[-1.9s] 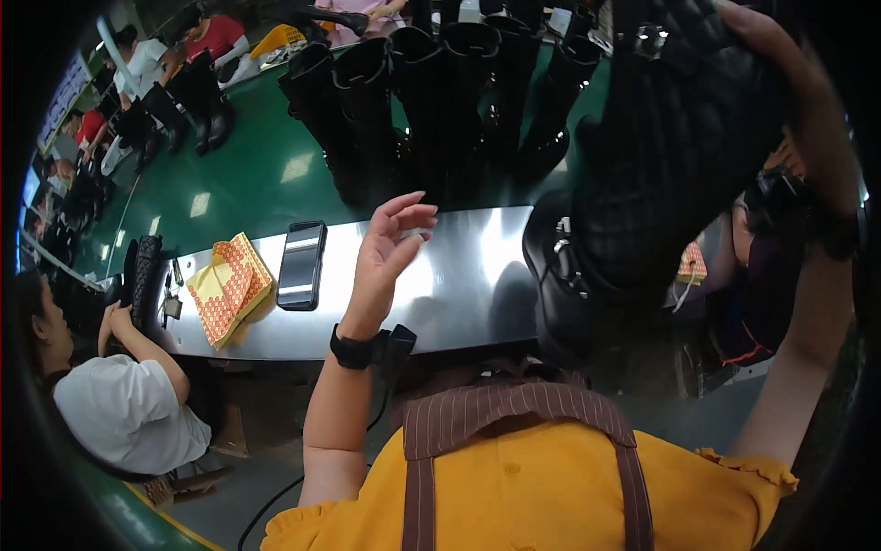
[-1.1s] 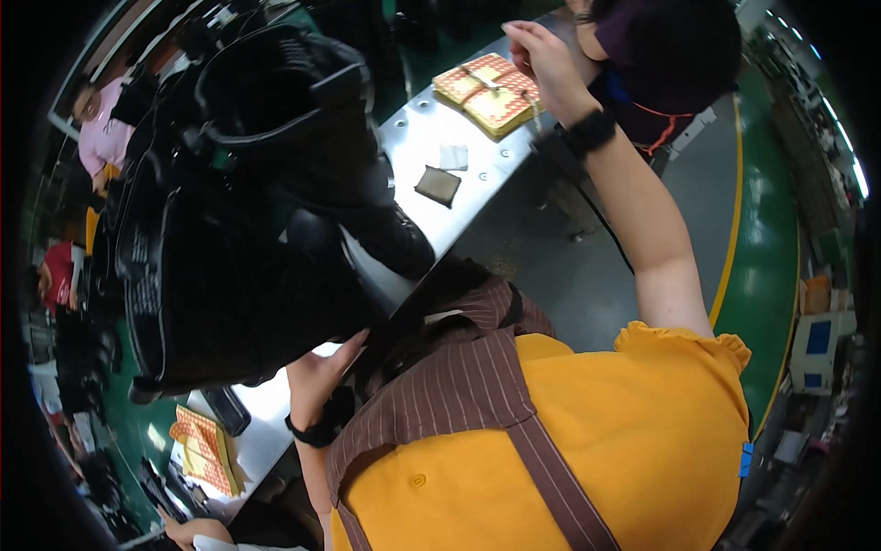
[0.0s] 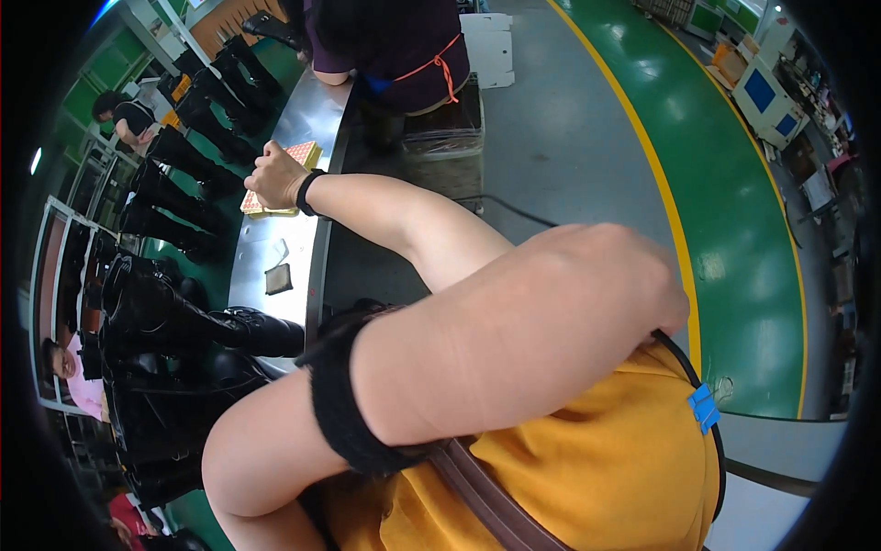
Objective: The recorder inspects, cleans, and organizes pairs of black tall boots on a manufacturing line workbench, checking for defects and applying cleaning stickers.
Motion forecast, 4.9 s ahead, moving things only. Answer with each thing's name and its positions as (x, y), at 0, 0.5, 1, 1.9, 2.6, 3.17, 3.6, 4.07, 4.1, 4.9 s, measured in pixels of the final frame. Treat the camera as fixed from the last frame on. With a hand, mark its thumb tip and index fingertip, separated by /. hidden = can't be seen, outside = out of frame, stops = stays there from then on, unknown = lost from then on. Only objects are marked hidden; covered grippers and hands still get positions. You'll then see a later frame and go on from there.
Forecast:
black tall quilted boot: (186, 386) (186, 386) (186, 386) (197, 417) (199, 380) (184, 387) (178, 400) (179, 420) (177, 422) (146, 422)
black tall quilted boot: (186, 314) (186, 314) (186, 314) (200, 264) (183, 257) stops
left hand: (622, 331)/(645, 333) (537, 290)/(557, 264) (285, 414)/(272, 390) (262, 406)/(246, 409) unknown
right hand: (258, 193)/(262, 188) (240, 199)/(243, 198) (224, 48)/(222, 66) (275, 317)/(257, 285) (278, 340)/(273, 336) (197, 376)/(184, 368) (156, 415)/(122, 389) (165, 412)/(125, 402) (165, 412)/(126, 402) (276, 294)/(279, 283)

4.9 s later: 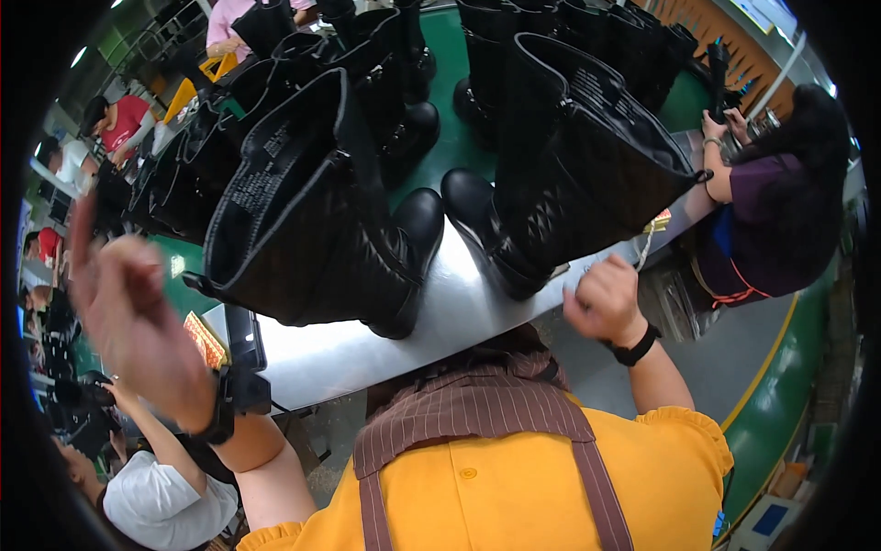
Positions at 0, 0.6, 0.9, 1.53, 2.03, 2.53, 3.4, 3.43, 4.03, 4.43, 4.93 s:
black tall quilted boot: (330, 241) (330, 241) (330, 241) (330, 241) (340, 226) (333, 261) (313, 297) (296, 298) (549, 316) (559, 235) (341, 159)
black tall quilted boot: (571, 172) (571, 172) (622, 147) (584, 165) (578, 171) (575, 195) (555, 243) (503, 263) (519, 205) (471, 141) (482, 116)
left hand: (108, 256)/(98, 198) (575, 258)/(616, 170) (606, 221)/(636, 132) (532, 276)/(557, 228) (423, 312)/(392, 277) (384, 316)/(400, 271) (436, 299)/(433, 283) (438, 302)/(433, 283) (376, 252)/(369, 210) (360, 251)/(404, 233) (322, 273)/(364, 237)
right hand: (568, 292)/(586, 297) (578, 253)/(577, 223) (590, 205)/(596, 179) (622, 72)/(599, 80) (510, 281)/(516, 254) (571, 262)/(519, 242) (470, 290)/(467, 241) (470, 287)/(467, 232) (518, 207)/(482, 203) (556, 221)/(512, 216) (555, 223)/(513, 207)

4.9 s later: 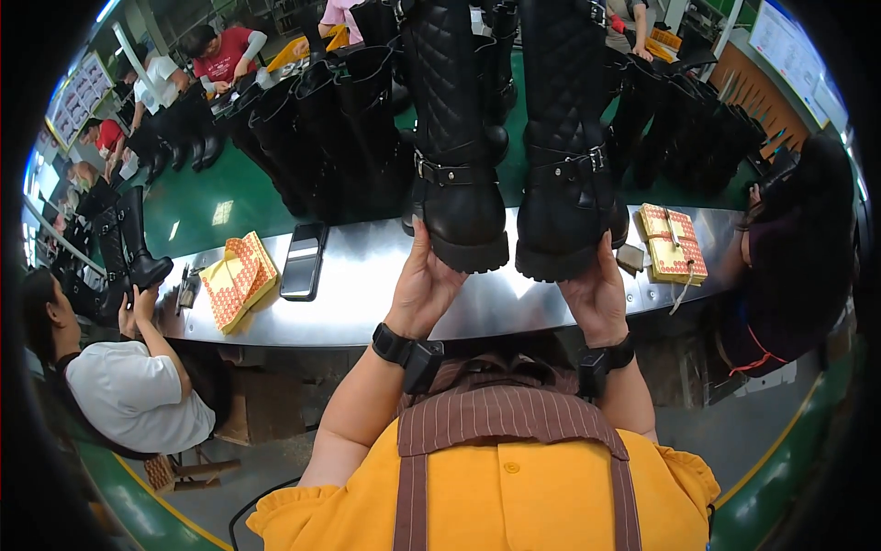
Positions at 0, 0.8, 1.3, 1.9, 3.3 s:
black tall quilted boot: (452, 138) (465, 130) (477, 176) (466, 183) (472, 193)
black tall quilted boot: (567, 145) (561, 128) (547, 182) (536, 188) (538, 187)
left hand: (411, 218)/(453, 204) (416, 220)/(451, 207) (453, 242)/(520, 241) (441, 237)/(506, 231) (437, 241)/(501, 236)
right hand: (610, 236)/(579, 216) (601, 232)/(570, 222) (571, 246)/(560, 243) (626, 261)/(635, 245) (617, 244)/(633, 238)

